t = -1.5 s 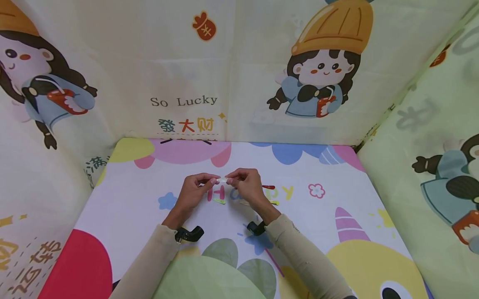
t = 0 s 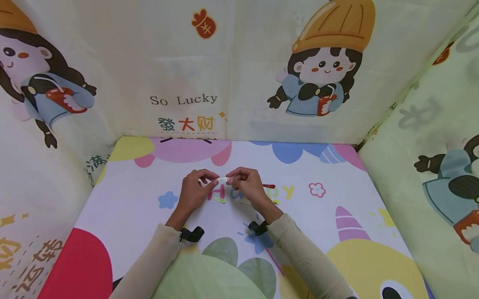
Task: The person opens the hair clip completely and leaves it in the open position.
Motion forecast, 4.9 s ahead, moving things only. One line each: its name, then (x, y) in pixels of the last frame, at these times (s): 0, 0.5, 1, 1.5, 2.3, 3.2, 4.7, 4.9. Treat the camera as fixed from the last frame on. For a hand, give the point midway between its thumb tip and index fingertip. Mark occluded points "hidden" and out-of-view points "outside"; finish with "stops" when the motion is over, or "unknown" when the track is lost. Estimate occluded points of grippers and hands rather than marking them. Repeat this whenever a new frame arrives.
left hand: (217, 179) (215, 180) (214, 183) (213, 187) (213, 188) (210, 190) (213, 198) (213, 196)
right hand: (227, 179) (224, 181) (222, 184) (221, 186) (221, 188) (224, 189) (223, 198) (223, 196)

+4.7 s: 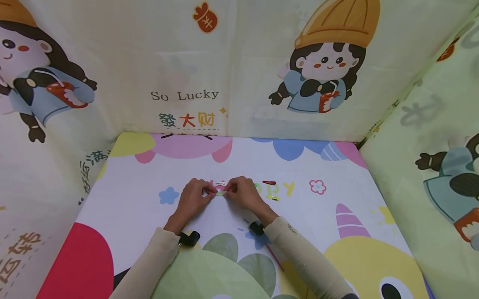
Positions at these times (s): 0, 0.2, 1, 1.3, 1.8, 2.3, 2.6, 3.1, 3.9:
left hand: (214, 194) (214, 193) (214, 188) (215, 186) (214, 184) (214, 184) (214, 184) (216, 185) (214, 191)
right hand: (224, 194) (224, 193) (223, 189) (224, 188) (223, 185) (223, 184) (223, 185) (224, 184) (221, 192)

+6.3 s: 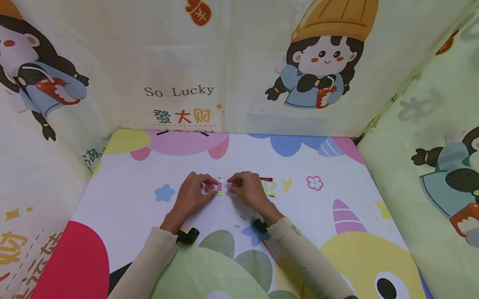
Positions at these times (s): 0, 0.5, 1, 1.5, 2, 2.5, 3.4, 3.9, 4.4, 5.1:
mint green snap hair clip: hidden hidden (246, 182) (246, 182) (247, 181) (246, 181) (241, 174) stops
left hand: (215, 189) (227, 185) (235, 182) (240, 181) (244, 181) (242, 180) (237, 171) stops
right hand: (227, 187) (240, 180) (250, 180) (253, 182) (252, 183) (251, 181) (245, 173) stops

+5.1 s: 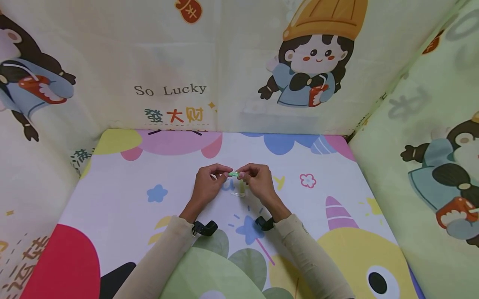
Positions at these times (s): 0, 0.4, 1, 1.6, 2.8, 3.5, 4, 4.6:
left hand: (229, 172) (231, 177) (231, 178) (232, 180) (232, 182) (231, 190) (232, 194) (234, 189)
right hand: (238, 174) (239, 175) (237, 179) (239, 181) (242, 183) (244, 190) (241, 196) (242, 189)

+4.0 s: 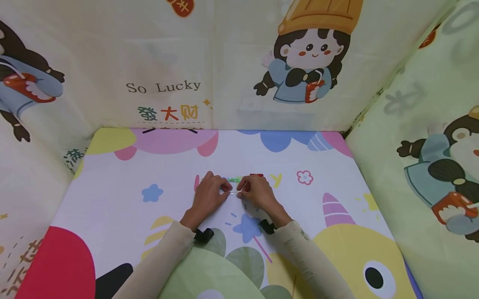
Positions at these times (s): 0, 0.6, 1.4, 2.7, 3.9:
cream snap hair clip: (235, 193) (235, 187) (233, 179) stops
left hand: (229, 192) (230, 187) (230, 179) stops
right hand: (237, 194) (238, 188) (237, 180) (239, 175) (238, 176)

